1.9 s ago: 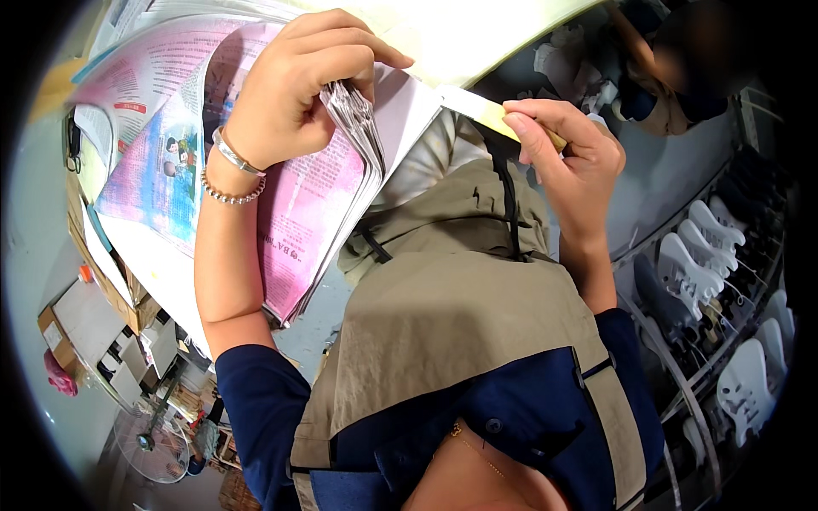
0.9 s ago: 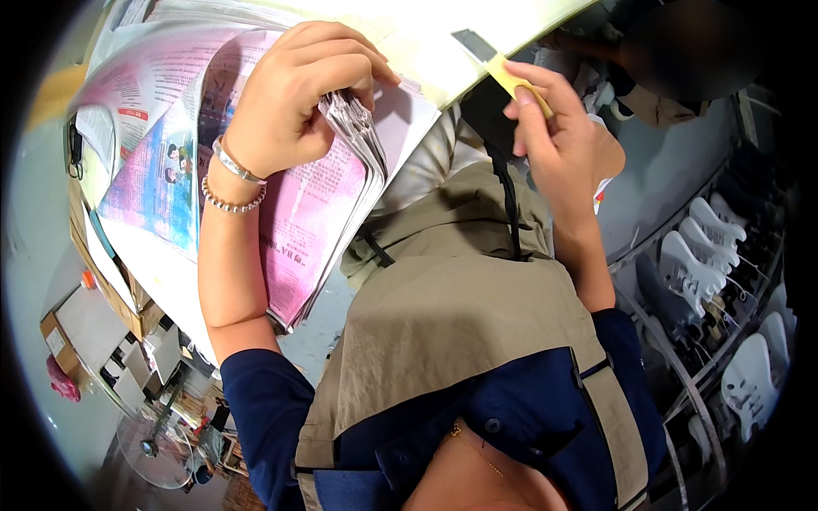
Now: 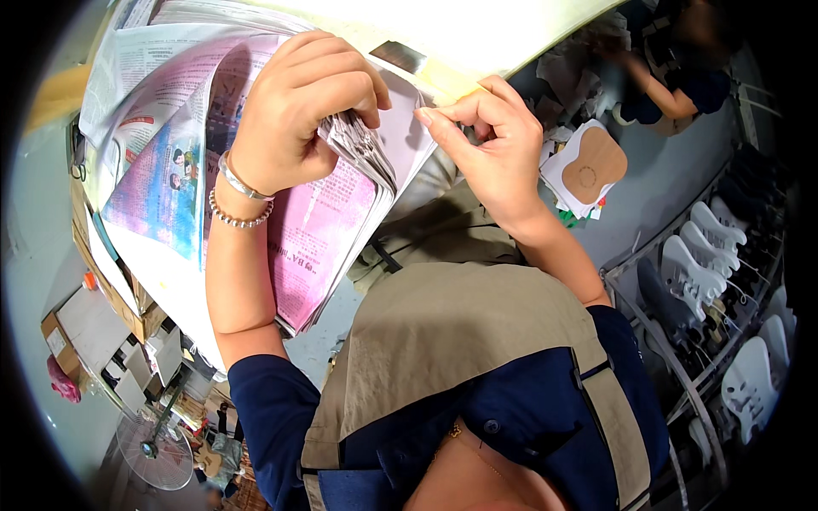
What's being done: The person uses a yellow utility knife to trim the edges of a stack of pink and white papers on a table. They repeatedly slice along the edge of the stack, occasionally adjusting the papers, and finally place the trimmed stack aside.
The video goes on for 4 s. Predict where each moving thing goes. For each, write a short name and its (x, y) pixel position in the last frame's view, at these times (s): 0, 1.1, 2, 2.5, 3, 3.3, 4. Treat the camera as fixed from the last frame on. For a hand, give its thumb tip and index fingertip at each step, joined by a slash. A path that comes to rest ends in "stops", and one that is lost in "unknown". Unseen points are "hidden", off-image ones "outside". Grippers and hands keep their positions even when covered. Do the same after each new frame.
yellow utility knife: (437, 75) (447, 71) (446, 84) (472, 7) outside stops
stack of pink and white newspaper sheets: (320, 207) (322, 205) (325, 206) (329, 202) (339, 193) (326, 194) (349, 204)
left hand: (331, 130)/(349, 116) (357, 152)/(355, 115) (355, 133)/(352, 116) (370, 134)/(355, 114) (354, 124)/(353, 118) (342, 112)/(362, 93) (362, 123)/(368, 111)
right hand: (424, 120)/(442, 121) (418, 126)/(435, 113) (422, 124)/(440, 124) (482, 42)/(477, 11) (612, 479)/(573, 492) (570, 458)/(552, 437) (425, 133)/(449, 115)

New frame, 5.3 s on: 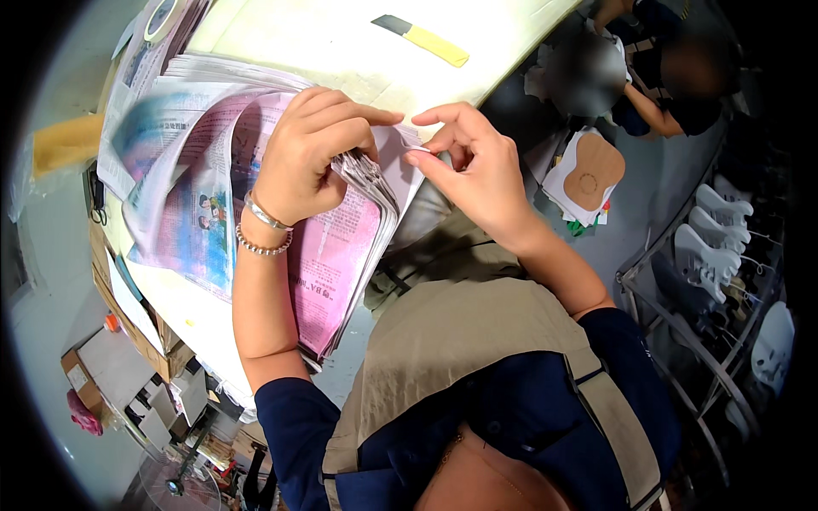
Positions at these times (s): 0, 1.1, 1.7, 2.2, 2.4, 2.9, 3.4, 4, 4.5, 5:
yellow utility knife: (422, 38) (422, 38) (422, 38) (422, 38) (422, 38) (422, 38) (422, 38) (422, 38) (433, 56) (470, 104)
left hand: (351, 166)/(353, 156) (352, 168)/(347, 158) (359, 166)/(349, 160) (355, 170)/(343, 159) (339, 165)/(343, 160) (334, 167)/(341, 164) (335, 169)/(346, 164) (337, 169)/(351, 163) (346, 170)/(370, 148) (351, 176)/(372, 149)
right hand: (414, 158)/(423, 128) (411, 155)/(421, 151) (403, 153)/(414, 148) (394, 159)/(411, 155) (395, 161)/(414, 157) (394, 161)/(426, 161) (394, 160)/(424, 162) (400, 163)/(419, 157) (439, 59)/(456, 48) (482, 82)/(480, 80)

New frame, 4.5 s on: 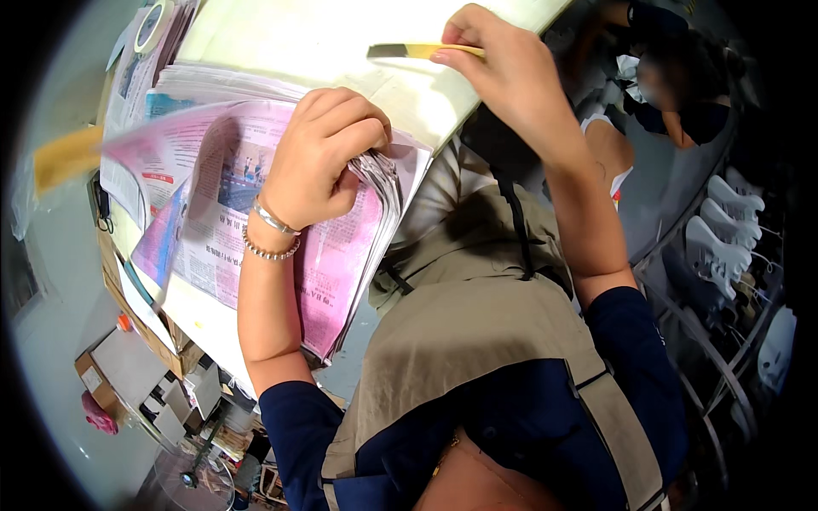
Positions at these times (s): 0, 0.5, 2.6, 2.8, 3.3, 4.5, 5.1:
yellow utility knife: (426, 51) (466, 103) (505, 129) (485, 144) (482, 135) (479, 117) (468, 106)
left hand: (339, 176)/(362, 152) (344, 182)/(364, 153) (340, 161)/(349, 150) (342, 166)/(353, 155) (348, 174)/(352, 153) (365, 175)/(354, 158) (361, 178)/(357, 159)
right hand: (434, 54)/(452, 41) (479, 78)/(478, 76) (529, 137)/(524, 128) (510, 140)/(508, 132) (504, 135)/(505, 128) (503, 106)/(501, 104) (482, 85)/(486, 81)

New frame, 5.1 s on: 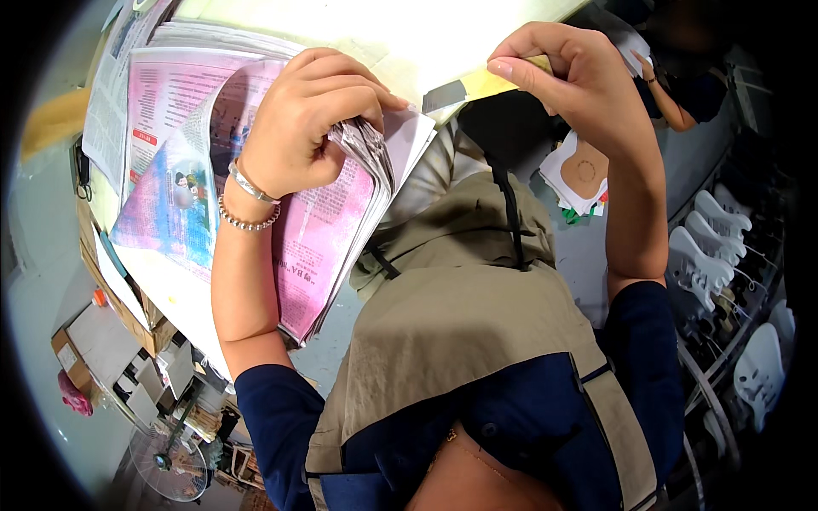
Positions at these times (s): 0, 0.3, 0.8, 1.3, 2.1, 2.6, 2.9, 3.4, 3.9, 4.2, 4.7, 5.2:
yellow utility knife: (478, 84) (469, 87) (455, 79) (443, 104) (447, 123) (341, 298) (346, 327) (487, 129) (482, 132) (481, 130) (470, 140) (470, 140)
stack of pink and white newspaper sheets: (318, 215) (319, 215) (320, 213) (321, 213) (316, 212) (292, 224) (292, 220) (308, 220) stops
left hand: (358, 148)/(354, 128) (357, 148)/(356, 126) (368, 144)/(361, 122) (341, 139)/(370, 115) (344, 138)/(369, 116) (283, 93)/(310, 91) (308, 107)/(338, 86) (324, 148)/(339, 113) (319, 149)/(336, 120) (319, 147)/(335, 120) (321, 153)/(334, 125) (306, 154)/(335, 123)
right hand: (496, 65)/(498, 62) (480, 66)/(485, 68) (460, 60)/(466, 65) (441, 88)/(450, 86) (448, 108)/(451, 110) (347, 298)/(351, 289) (352, 323)/(351, 310) (510, 129)/(505, 121) (510, 129)/(508, 121) (508, 130)/(506, 123) (495, 139)/(491, 127) (496, 139)/(491, 127)

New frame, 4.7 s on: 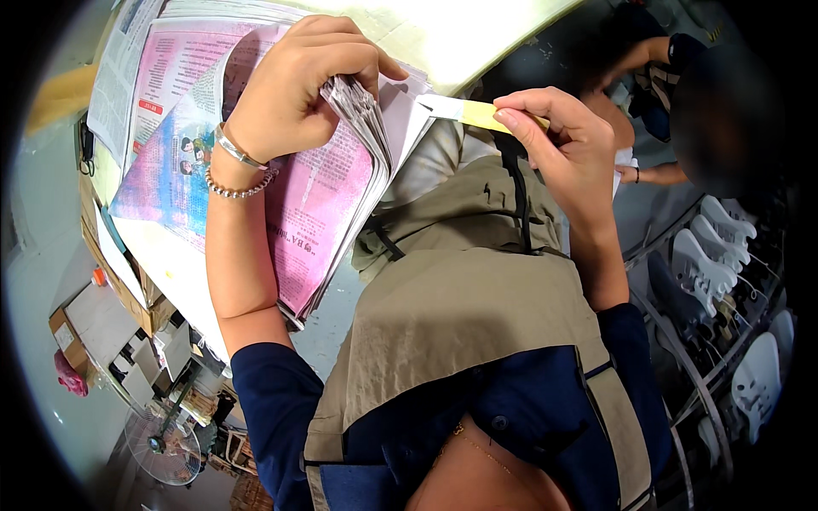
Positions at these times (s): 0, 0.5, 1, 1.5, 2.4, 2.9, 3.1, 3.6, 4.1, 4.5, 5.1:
yellow utility knife: (479, 114) (479, 114) (481, 113) (465, 125) (483, 116) (484, 109) (483, 109) (481, 108) (482, 84) (471, 100) (371, 247)
stack of pink and white newspaper sheets: (314, 184) (315, 186) (318, 186) (318, 187) (316, 190) (313, 188) (311, 189) (311, 190) (315, 181) (317, 178) (291, 207)
left hand: (328, 119)/(342, 91) (313, 120)/(344, 91) (315, 120)/(349, 91) (321, 120)/(345, 96) (326, 127)/(352, 99) (335, 129)/(361, 97) (326, 132)/(361, 97) (326, 133)/(362, 95) (353, 120)/(370, 92) (353, 120)/(365, 92) (315, 46)/(320, 64)
right hand: (505, 113)/(501, 102) (506, 113)/(501, 102) (506, 111)/(502, 103) (484, 130)/(481, 115) (504, 119)/(490, 105) (506, 105)/(484, 101) (504, 105)/(485, 102) (501, 105)/(479, 98) (489, 78)/(479, 78) (479, 95)/(467, 98) (366, 251)/(363, 244)

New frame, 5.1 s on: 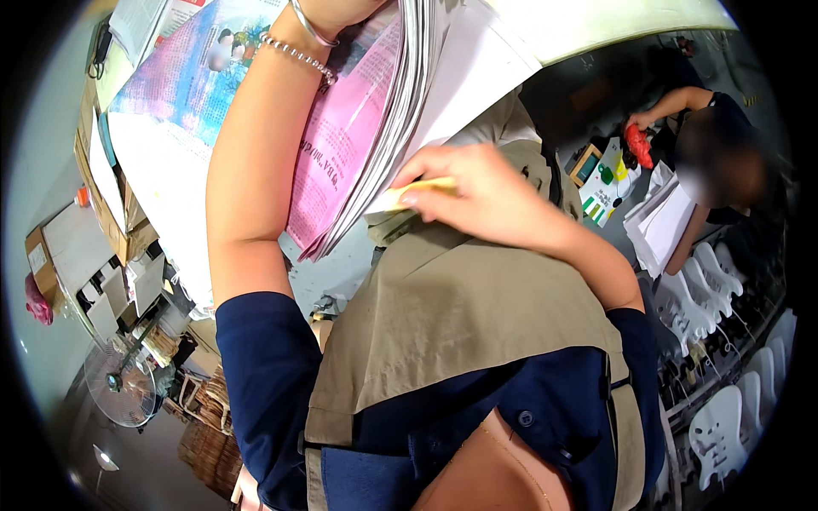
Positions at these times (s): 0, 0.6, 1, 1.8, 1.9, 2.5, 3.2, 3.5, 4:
yellow utility knife: (409, 194) (582, 106) (577, 90) (565, 97) (564, 97) (565, 96) (580, 95) (581, 96) (579, 83)
stack of pink and white newspaper sheets: (345, 121) (382, 105) (398, 93) (390, 107) stops
left hand: outside (456, 29)/(449, 25) (433, 43)/(459, 30) (425, 66)/(447, 37) (415, 63)/(437, 34) (411, 75)/(432, 38) (402, 82)/(428, 38) (403, 83)/(429, 38) (406, 75)/(433, 40)
right hand: (405, 197)/(399, 190) (595, 118)/(584, 103) (595, 95)/(583, 83) (580, 106)/(573, 89) (580, 106)/(572, 89) (580, 105)/(572, 89) (598, 102)/(592, 86) (598, 104)/(591, 87) (599, 89)/(591, 75)

